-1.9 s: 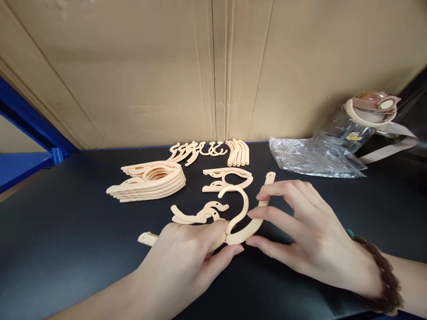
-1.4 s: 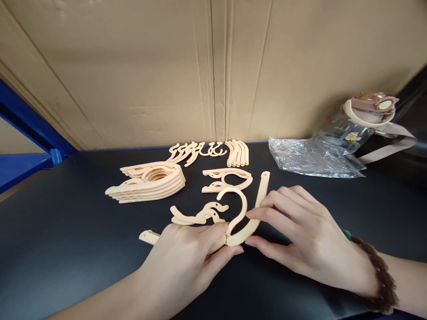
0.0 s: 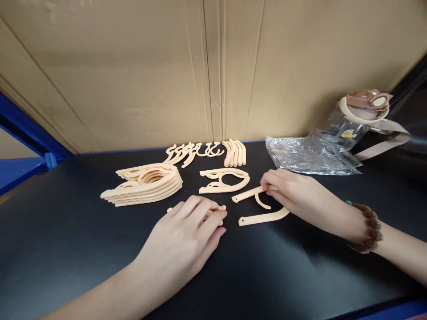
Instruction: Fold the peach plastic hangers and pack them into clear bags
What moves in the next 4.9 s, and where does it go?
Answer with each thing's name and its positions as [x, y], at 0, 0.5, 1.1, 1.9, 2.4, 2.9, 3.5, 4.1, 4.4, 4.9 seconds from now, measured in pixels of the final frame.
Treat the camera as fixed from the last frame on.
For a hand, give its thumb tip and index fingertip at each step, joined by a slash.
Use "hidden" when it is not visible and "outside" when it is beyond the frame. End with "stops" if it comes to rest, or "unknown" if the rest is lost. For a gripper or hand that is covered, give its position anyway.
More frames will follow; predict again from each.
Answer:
peach hanger extension arm: [207, 218] [207, 218] [208, 221] [214, 239] [215, 240] [216, 240] [221, 236] [220, 245] [221, 246] [217, 248]
left hand: [221, 224]/[224, 218] [214, 217]/[215, 216] [221, 224]/[214, 217] [238, 249]/[211, 252] [230, 246]/[212, 247] [231, 243]/[207, 246] [226, 238]/[207, 241] [233, 247]/[208, 250] [232, 249]/[207, 252] [236, 253]/[208, 251]
right hand: [273, 186]/[269, 195] [268, 185]/[264, 191] [262, 221]/[264, 227] [252, 232]/[260, 236] [252, 236]/[257, 243] [249, 236]/[252, 241] [250, 234]/[253, 239] [252, 238]/[256, 243] [251, 237]/[253, 242] [251, 236]/[252, 240]

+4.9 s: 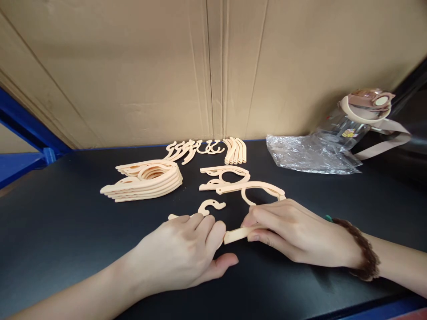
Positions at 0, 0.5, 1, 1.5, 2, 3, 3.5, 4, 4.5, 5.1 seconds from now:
peach folding hanger: [260, 204] [269, 208] [274, 218] [264, 207] [262, 215] [260, 207] [254, 232] [260, 210] [264, 203] [258, 212]
peach hanger extension arm: [216, 244] [213, 247] [209, 249] [210, 177] [227, 214] [211, 216] [203, 217] [220, 183] [230, 177] [223, 183]
peach hanger extension arm: [200, 210] [200, 210] [200, 210] [200, 210] [200, 210] [200, 210] [200, 210] [200, 210] [204, 206] [241, 247]
left hand: [235, 249]/[208, 247] [226, 237]/[206, 241] [220, 245]/[203, 249] [194, 202]/[217, 202] [216, 229]/[221, 218] [208, 219]/[223, 220] [199, 194]/[204, 183] [199, 199]/[201, 176] [205, 206]/[206, 203] [231, 243]/[247, 208]
right hand: [250, 233]/[251, 237] [256, 240]/[252, 210] [282, 221]/[277, 204] [268, 234]/[275, 209] [253, 241]/[272, 216] [250, 224]/[250, 205] [251, 242]/[259, 240] [255, 216]/[267, 216] [254, 208]/[266, 210] [247, 221]/[257, 221]

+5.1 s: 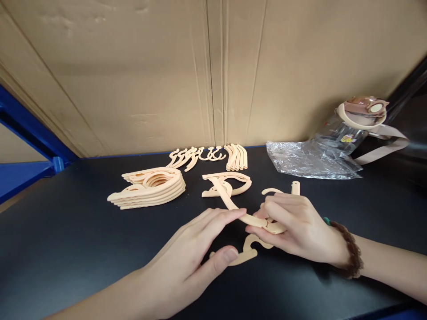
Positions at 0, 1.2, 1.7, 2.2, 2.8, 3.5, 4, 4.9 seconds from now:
peach folding hanger: [262, 219] [226, 232] [222, 234] [219, 219] [216, 214] [214, 218] [221, 217] [220, 216]
peach hanger extension arm: [226, 189] [219, 187] [222, 194] [217, 186] [220, 185] [219, 190] stops
peach hanger extension arm: [246, 253] [247, 254] [247, 254] [247, 254] [245, 255] [281, 230] [282, 231] [273, 208]
left hand: [236, 249]/[250, 214] [225, 224]/[206, 223] [225, 233]/[204, 228] [216, 219]/[207, 198] [215, 209]/[214, 185] [211, 214]/[211, 193] [231, 233]/[238, 217] [240, 231]/[231, 236]
right hand: [251, 227]/[260, 227] [257, 221]/[244, 220] [259, 227]/[230, 217] [251, 227]/[243, 225] [253, 243]/[255, 239] [269, 210]/[274, 225] [259, 220]/[272, 211] [267, 212]/[269, 215]

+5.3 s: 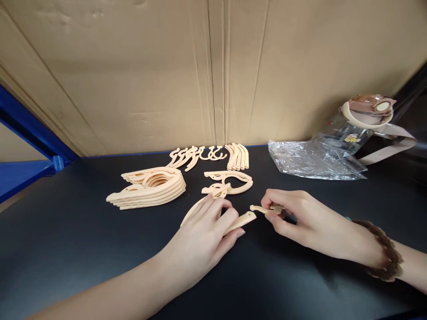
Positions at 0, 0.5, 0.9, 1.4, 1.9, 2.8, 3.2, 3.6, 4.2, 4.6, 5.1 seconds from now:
peach folding hanger: [219, 215] [219, 216] [218, 216] [219, 217] [219, 217] [220, 219] [219, 218] [220, 218] [222, 220] [225, 222] [229, 234]
peach hanger extension arm: [221, 191] [220, 190] [220, 189] [222, 190] [223, 190] [225, 192] [223, 191] [224, 192] [225, 192] [226, 192] [225, 200]
peach hanger extension arm: [276, 210] [265, 212] [263, 215] [266, 218] [266, 219] [265, 224] [265, 221] [266, 223] [268, 224] [254, 208] [250, 223]
left hand: [240, 228]/[236, 229] [238, 229]/[234, 234] [239, 231]/[235, 235] [240, 233]/[242, 232] [240, 231]/[241, 236] [241, 235]/[237, 243] [239, 233]/[236, 240] [239, 233]/[237, 241] [241, 240]/[235, 244] [231, 236]/[236, 250] [224, 215]/[227, 201]
right hand: [267, 214]/[271, 221] [262, 212]/[271, 231] [262, 211]/[270, 233] [253, 223]/[272, 235] [255, 223]/[275, 234] [257, 231]/[269, 230] [254, 226]/[267, 230] [257, 228]/[267, 232] [257, 233]/[263, 226] [260, 237]/[254, 219] [262, 261]/[263, 245]

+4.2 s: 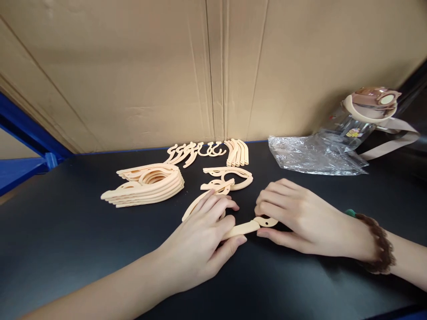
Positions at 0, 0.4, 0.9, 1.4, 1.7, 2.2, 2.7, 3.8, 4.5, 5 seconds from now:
peach folding hanger: [222, 217] [224, 219] [229, 231] [230, 238] [229, 235] [229, 234] [265, 241] [255, 241] [228, 176] [229, 179]
peach hanger extension arm: [224, 188] [225, 189] [224, 197] [219, 198] [218, 196] [230, 203] [246, 231] [232, 244] [219, 180] [218, 185]
peach hanger extension arm: [269, 221] [254, 205] [250, 220] [248, 234] [247, 246] [244, 232] [265, 219] [259, 223] [224, 169] [224, 171]
left hand: [240, 237]/[235, 241] [230, 234]/[236, 247] [224, 212]/[226, 198] [213, 200]/[225, 197] [211, 197]/[226, 196] [220, 206]/[233, 210] [234, 237]/[245, 230] [253, 279]/[251, 204] [216, 199]/[217, 156] [214, 195]/[216, 169]
right hand: [257, 230]/[264, 223] [260, 234]/[254, 216] [262, 258]/[264, 242] [278, 259]/[268, 254] [282, 246]/[277, 253] [266, 214]/[262, 223] [262, 198]/[268, 204] [267, 275]/[261, 228] [238, 188]/[245, 171] [237, 192]/[244, 176]

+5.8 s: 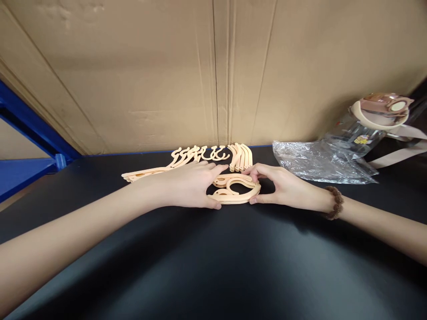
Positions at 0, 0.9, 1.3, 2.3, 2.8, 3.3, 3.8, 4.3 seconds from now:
pair of peach hanger extension arms: hidden hidden hidden hidden hidden [177, 161] [226, 185] [230, 239]
left hand: [221, 206]/[225, 180] [211, 210]/[220, 168] [204, 164]/[197, 170] [197, 160]/[177, 164] [193, 161]/[189, 158] [200, 156]/[198, 153] [217, 203]/[206, 202] [206, 254]/[203, 249]
right hand: [249, 201]/[259, 187] [252, 199]/[253, 185] [261, 186]/[256, 172] [276, 207]/[266, 199] stops

